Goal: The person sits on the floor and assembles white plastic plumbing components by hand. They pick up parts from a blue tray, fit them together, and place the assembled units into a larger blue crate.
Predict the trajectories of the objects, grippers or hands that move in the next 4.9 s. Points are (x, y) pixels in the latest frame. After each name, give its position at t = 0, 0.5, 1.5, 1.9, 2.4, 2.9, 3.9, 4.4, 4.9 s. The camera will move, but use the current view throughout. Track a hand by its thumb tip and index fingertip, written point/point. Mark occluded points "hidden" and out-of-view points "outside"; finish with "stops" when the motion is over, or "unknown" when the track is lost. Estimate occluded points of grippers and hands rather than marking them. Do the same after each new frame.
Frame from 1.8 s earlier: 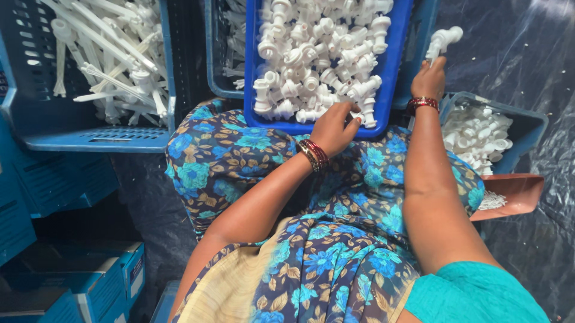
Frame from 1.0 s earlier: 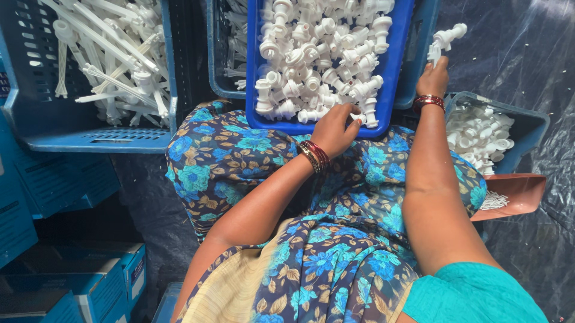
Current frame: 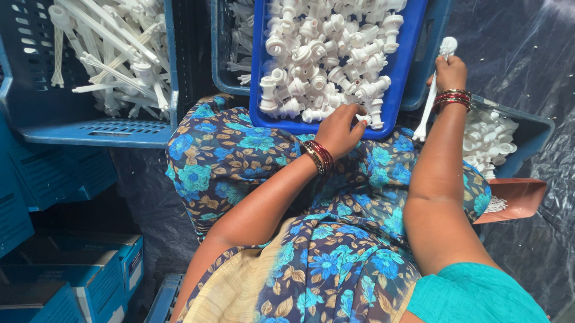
white valve with long rod arm: (436, 83) (434, 81) (436, 85) (435, 85) (433, 86) (433, 85) (272, 11) outside outside
blue tray of white fittings: (334, 54) (334, 54) (334, 54) (334, 54) (330, 59) (330, 60) (330, 30) (341, 19) (323, 20)
left hand: (364, 123)/(362, 113) (364, 123)/(361, 113) (358, 130)/(351, 119) (355, 138)/(354, 126) (345, 133)/(356, 131) (343, 133)/(355, 132) (337, 138)/(347, 129) (277, 69)/(239, 52) (242, 57)/(224, 52)
right hand: (437, 47)/(433, 55) (440, 46)/(430, 57) (435, 47)/(430, 58) (434, 48)/(431, 58) (431, 48)/(428, 57) (429, 46)/(428, 57) (298, 79)/(299, 42) (385, 43)/(418, 29) (390, 22)/(401, 16)

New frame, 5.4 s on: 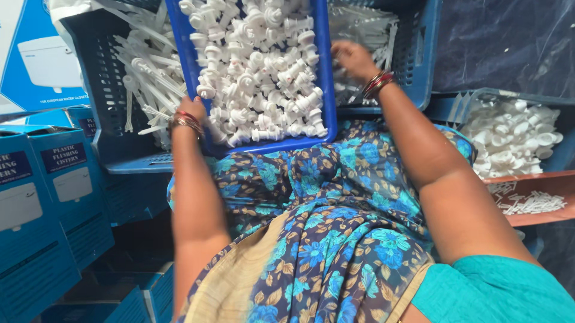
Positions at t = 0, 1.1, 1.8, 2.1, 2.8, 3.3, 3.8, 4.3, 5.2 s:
blue tray of white fittings: (255, 61) (258, 47) (315, 45) (318, 57) (294, 68) (273, 47) (266, 52) (261, 41) (269, 50)
left hand: (200, 93)/(190, 99) (199, 79)/(194, 74) (202, 72)/(221, 86) (220, 76)/(237, 99) (221, 66)/(227, 85) (189, 50)/(200, 74) (177, 55)/(191, 75) (177, 56)/(190, 72) (185, 59)/(198, 77)
right hand: (326, 43)/(328, 32) outside (393, 57)/(389, 73) (398, 52)/(393, 76) (346, 45)/(351, 62) (326, 47)/(332, 26) (277, 26)/(284, 5) (174, 15)/outside (252, 85)/(255, 76)

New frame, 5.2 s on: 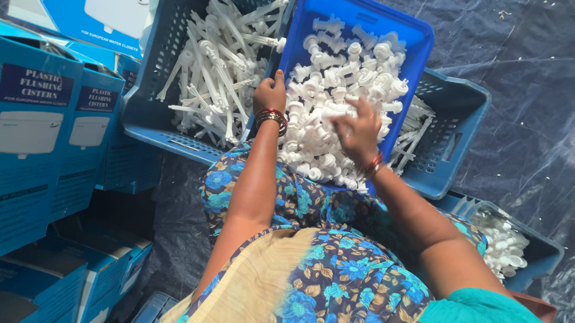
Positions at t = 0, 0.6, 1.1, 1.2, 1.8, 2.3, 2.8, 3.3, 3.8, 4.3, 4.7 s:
left hand: (280, 69)/(278, 88) (283, 68)/(280, 86) (282, 69)/(278, 87) (282, 69)/(278, 86) (283, 67)/(279, 82) (283, 67)/(280, 84) (284, 65)/(280, 81) (286, 64)/(282, 84) (293, 60)/(285, 82) (294, 61)/(292, 85) (287, 64)/(283, 87)
right hand: (333, 118)/(336, 112) (337, 54)/(351, 43) (322, 140)/(329, 115) (321, 141)/(328, 119) (296, 42)/(311, 20) (308, 91)/(315, 67) (360, 51)/(376, 34) (345, 69)/(350, 54) (436, 95)/(445, 95) (401, 98)/(405, 87) (432, 119)/(437, 109)

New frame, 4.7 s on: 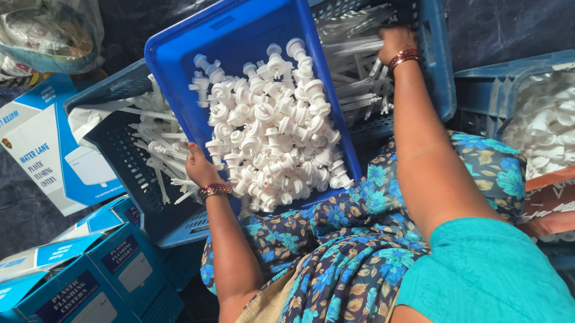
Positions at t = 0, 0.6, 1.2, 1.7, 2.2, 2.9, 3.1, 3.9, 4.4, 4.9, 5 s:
blue tray of white fittings: (256, 103) (254, 101) (255, 104) (258, 114) (253, 118) (256, 116) (253, 117) (256, 115) (255, 113) (259, 119) (258, 118)
bundle of white plastic rods: (359, 45) (350, 36) (344, 51) (366, 26) (270, 31) (240, 56) stops
bundle of white plastic rods: hidden hidden hidden hidden hidden hidden hidden hidden (338, 44) (376, 54) (384, 56)
right hand: (372, 46)/(370, 29) (343, 61)/(341, 10) (332, 77)/(345, 45) (338, 61)/(357, 27) (267, 58)/(251, 34) (213, 60)/(189, 29) (293, 9)/outside (319, 117)/(316, 102) (329, 64)/(333, 26) unknown

